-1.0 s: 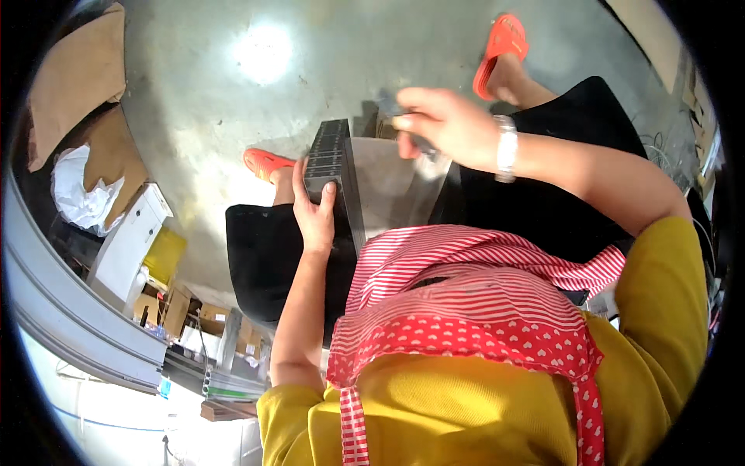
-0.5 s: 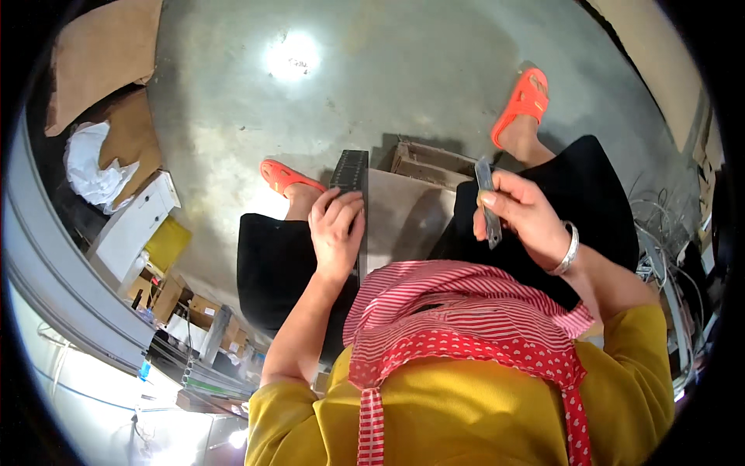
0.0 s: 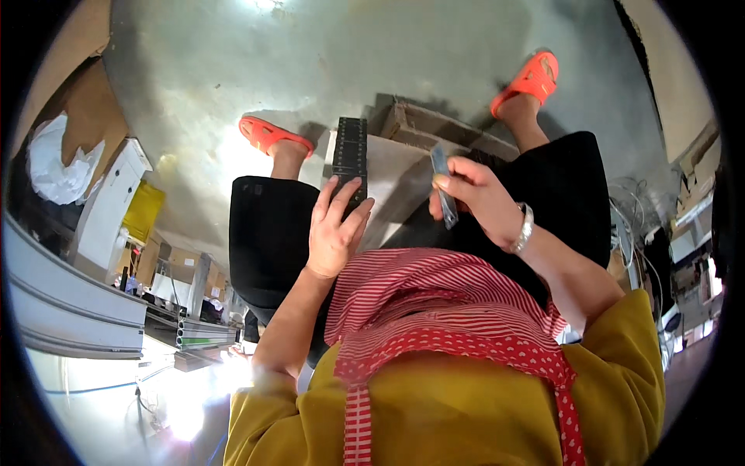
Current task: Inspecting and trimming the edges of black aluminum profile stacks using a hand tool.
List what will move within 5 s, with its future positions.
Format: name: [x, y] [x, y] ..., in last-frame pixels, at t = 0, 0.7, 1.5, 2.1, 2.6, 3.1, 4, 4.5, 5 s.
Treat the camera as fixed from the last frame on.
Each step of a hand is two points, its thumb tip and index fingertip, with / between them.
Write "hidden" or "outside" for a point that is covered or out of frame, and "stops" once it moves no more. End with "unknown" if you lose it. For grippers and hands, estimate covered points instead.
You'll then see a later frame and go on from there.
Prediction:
metal trimming blade: [443, 185] [375, 173] [375, 188] [374, 172] [371, 167] [374, 175] [379, 191] [386, 121] [378, 134]
left hand: [361, 216]/[364, 197] [371, 205]/[332, 174] [372, 201]/[331, 171] [371, 202]/[329, 172] [373, 204]/[331, 171] [371, 203]/[329, 170] [370, 207]/[330, 171] stops
right hand: [441, 178]/[439, 187] [383, 184]/[377, 175] [381, 202]/[377, 194] [380, 198]/[375, 186] [381, 178]/[381, 174] [378, 193]/[376, 185] [375, 198]/[379, 199] [392, 129]/[390, 126] [382, 160]/[370, 150]

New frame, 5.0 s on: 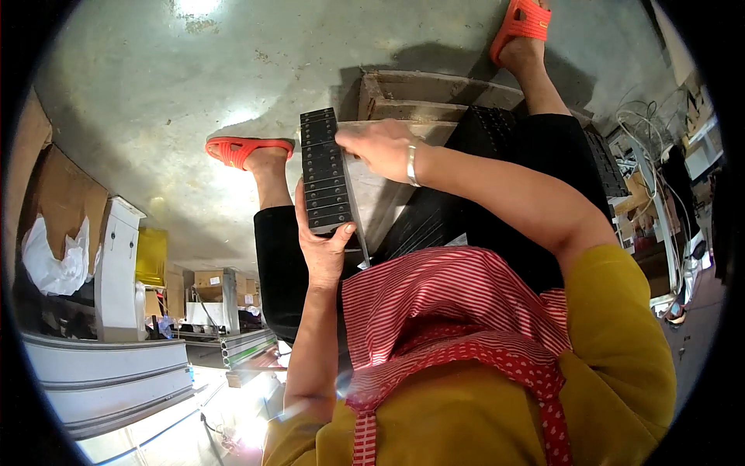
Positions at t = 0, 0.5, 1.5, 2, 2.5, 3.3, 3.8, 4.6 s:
stack of black profiles: [325, 170] [328, 168] [328, 168] [328, 170] [325, 172] [326, 171] [331, 172] [331, 186]
metal trimming blade: [350, 119] [343, 142] [355, 196] [362, 152] [348, 128] [330, 96] [441, 172] [440, 128]
left hand: [361, 221]/[302, 181] [362, 219]/[303, 179] [362, 219]/[304, 178] [358, 223]/[299, 186] [359, 227]/[297, 190] [358, 228]/[297, 190] [359, 219]/[360, 194] [338, 143]/[317, 143]
right hand: [364, 147]/[347, 139] [362, 161]/[354, 150] [365, 195]/[364, 197] [368, 158]/[373, 158] [355, 155]/[362, 154] [337, 100]/[342, 105] [434, 179]/[433, 192] [437, 116]/[432, 133]

